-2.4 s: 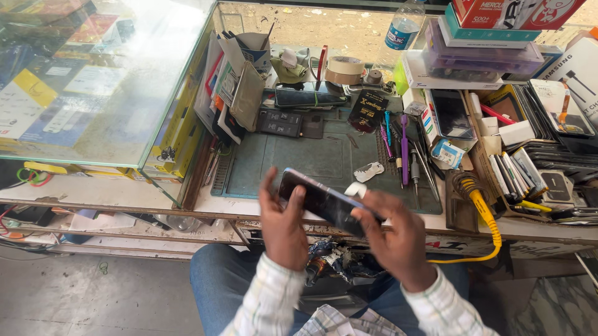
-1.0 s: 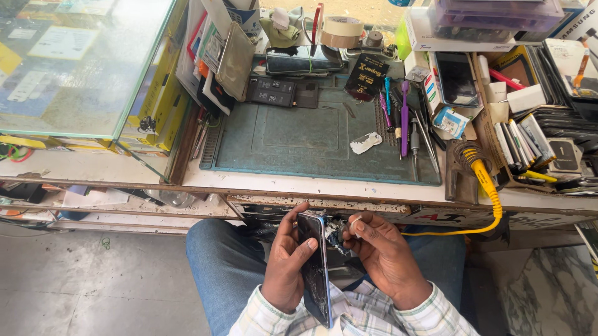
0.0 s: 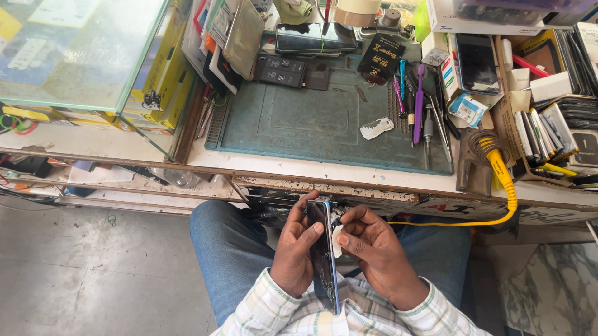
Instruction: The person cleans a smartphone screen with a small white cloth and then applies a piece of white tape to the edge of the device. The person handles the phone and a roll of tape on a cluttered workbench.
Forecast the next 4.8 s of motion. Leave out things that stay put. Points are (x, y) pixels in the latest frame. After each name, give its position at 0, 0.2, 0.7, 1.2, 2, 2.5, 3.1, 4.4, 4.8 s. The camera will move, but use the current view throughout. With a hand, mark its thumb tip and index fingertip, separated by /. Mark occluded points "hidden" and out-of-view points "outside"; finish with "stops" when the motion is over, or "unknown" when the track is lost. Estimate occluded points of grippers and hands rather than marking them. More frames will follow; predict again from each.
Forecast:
small white cloth-like piece: (337, 241) (337, 242) (335, 241) (338, 241) (341, 244) (348, 255) (345, 256) (340, 254) (340, 252)
left hand: (322, 225)/(316, 192) (323, 225)/(316, 191) (322, 224)/(314, 192) (323, 224)/(314, 192) (327, 226)/(321, 195) (339, 234)/(335, 200) (336, 234)/(333, 202) (332, 232)/(330, 201) (330, 231)/(330, 203)
right hand: (344, 238)/(345, 221) (343, 237)/(344, 222) (341, 239)/(343, 222) (339, 240)/(342, 220) (342, 240)/(343, 216) (350, 245)/(348, 210) (345, 241)/(342, 208) (340, 239)/(333, 206) (338, 233)/(329, 205)

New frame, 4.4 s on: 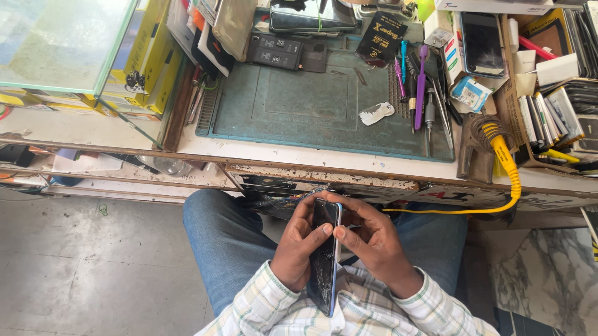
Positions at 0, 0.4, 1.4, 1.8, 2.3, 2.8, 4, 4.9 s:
blue-purple smartphone with cracked screen: (325, 257) (325, 257) (323, 260) (318, 260) (319, 260) (321, 262) (310, 258) (321, 260)
left hand: (330, 225)/(328, 193) (328, 223)/(327, 194) (321, 223)/(327, 200) (314, 222)/(324, 200) (316, 223)/(324, 199) (317, 226)/(326, 200) (303, 222)/(320, 198) (317, 226)/(319, 194)
right hand: (338, 232)/(331, 198) (336, 226)/(327, 196) (334, 234)/(328, 203) (327, 252)/(320, 201) (323, 268)/(318, 200) (324, 266)/(318, 202) (311, 258)/(311, 200) (331, 238)/(320, 202)

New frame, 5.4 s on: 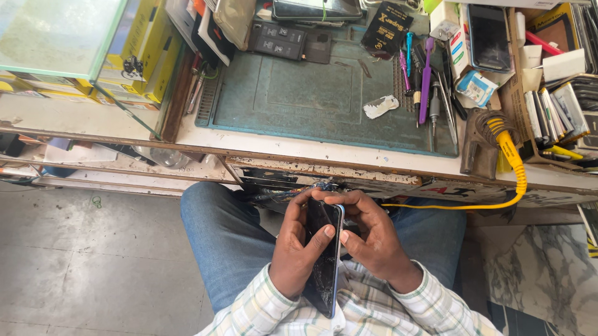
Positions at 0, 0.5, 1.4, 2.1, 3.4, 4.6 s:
blue-purple smartphone with cracked screen: (324, 259) (321, 257) (318, 254) (328, 261) (311, 106) (317, 102)
left hand: (334, 229)/(318, 191) (328, 226)/(315, 192) (316, 222)/(315, 188) (336, 247)/(329, 194) (277, 86)/(288, 50) (271, 83)/(291, 50)
right hand: (342, 234)/(330, 203) (338, 237)/(327, 203) (323, 255)/(321, 192) (343, 225)/(342, 209) (343, 129)/(333, 111) (327, 145)/(343, 109)

